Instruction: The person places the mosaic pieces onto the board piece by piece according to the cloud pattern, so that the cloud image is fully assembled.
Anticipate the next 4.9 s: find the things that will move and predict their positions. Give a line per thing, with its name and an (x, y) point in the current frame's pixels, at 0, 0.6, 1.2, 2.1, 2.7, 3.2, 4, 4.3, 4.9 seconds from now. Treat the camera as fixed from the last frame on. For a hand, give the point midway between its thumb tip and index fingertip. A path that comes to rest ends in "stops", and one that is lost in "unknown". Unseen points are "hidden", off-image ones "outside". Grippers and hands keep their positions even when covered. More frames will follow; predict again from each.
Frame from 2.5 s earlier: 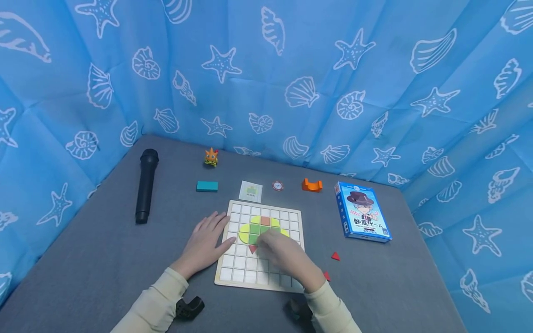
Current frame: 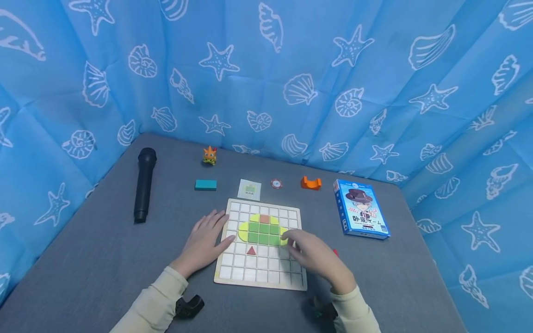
red triangle mosaic piece: (336, 252) (334, 252) (332, 249) (299, 247) hidden hidden hidden hidden (263, 252)
right hand: (289, 244) (341, 252) (337, 252) (302, 250) (271, 253) (265, 255) (264, 256) (265, 257) (302, 257)

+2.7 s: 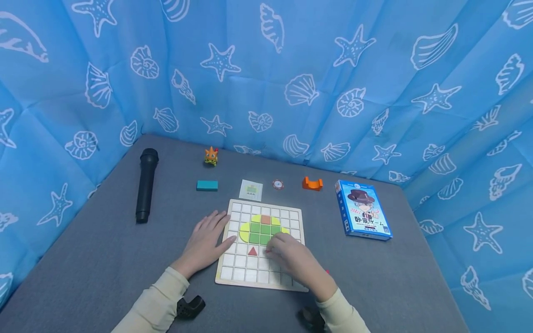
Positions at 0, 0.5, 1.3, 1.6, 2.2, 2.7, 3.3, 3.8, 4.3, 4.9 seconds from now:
red triangle mosaic piece: (328, 273) (328, 273) (328, 273) (328, 273) (327, 274) (326, 274) (326, 268) (323, 263) (302, 253) (277, 254)
right hand: (272, 254) (266, 255) (265, 257) (266, 257) (303, 258) (326, 275) (327, 269) (327, 267) (307, 256) (281, 258)

